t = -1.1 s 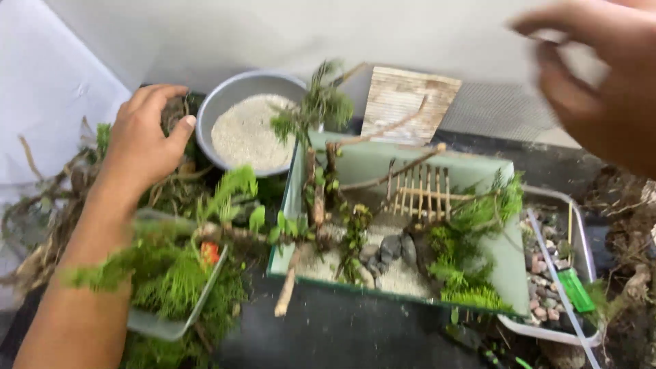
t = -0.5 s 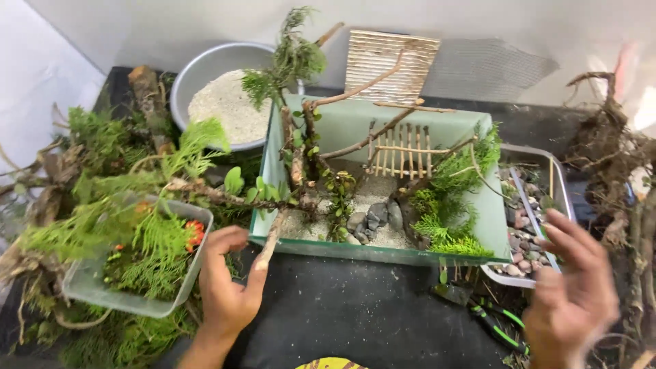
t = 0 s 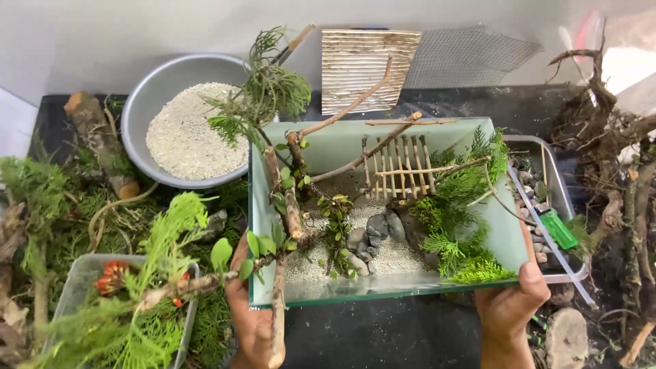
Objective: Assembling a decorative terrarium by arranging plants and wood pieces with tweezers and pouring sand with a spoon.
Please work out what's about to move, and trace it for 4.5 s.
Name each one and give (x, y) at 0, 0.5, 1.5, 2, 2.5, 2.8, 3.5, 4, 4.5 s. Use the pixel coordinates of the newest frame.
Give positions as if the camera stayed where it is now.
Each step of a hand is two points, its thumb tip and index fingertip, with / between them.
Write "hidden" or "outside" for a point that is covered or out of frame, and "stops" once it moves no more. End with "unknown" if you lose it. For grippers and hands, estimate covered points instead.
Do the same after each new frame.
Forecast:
glass terrarium with plants and branches: (377, 213) (374, 213) (381, 213) (386, 254) (379, 240) (377, 238) (393, 319) (385, 310) (384, 316)
left hand: (263, 320)/(245, 242) (280, 249)/(229, 202) (232, 165)/(242, 140) (224, 207)/(239, 170) (209, 198)/(223, 164) (212, 198)/(221, 163) (243, 289)/(242, 248) (210, 302)/(215, 282) (201, 270)/(216, 256)
right hand: (531, 266)/(505, 209) (522, 271)/(507, 202) (528, 269)/(508, 194) (543, 321)/(533, 224) (549, 304)/(528, 203) (537, 311)/(528, 212) unknown

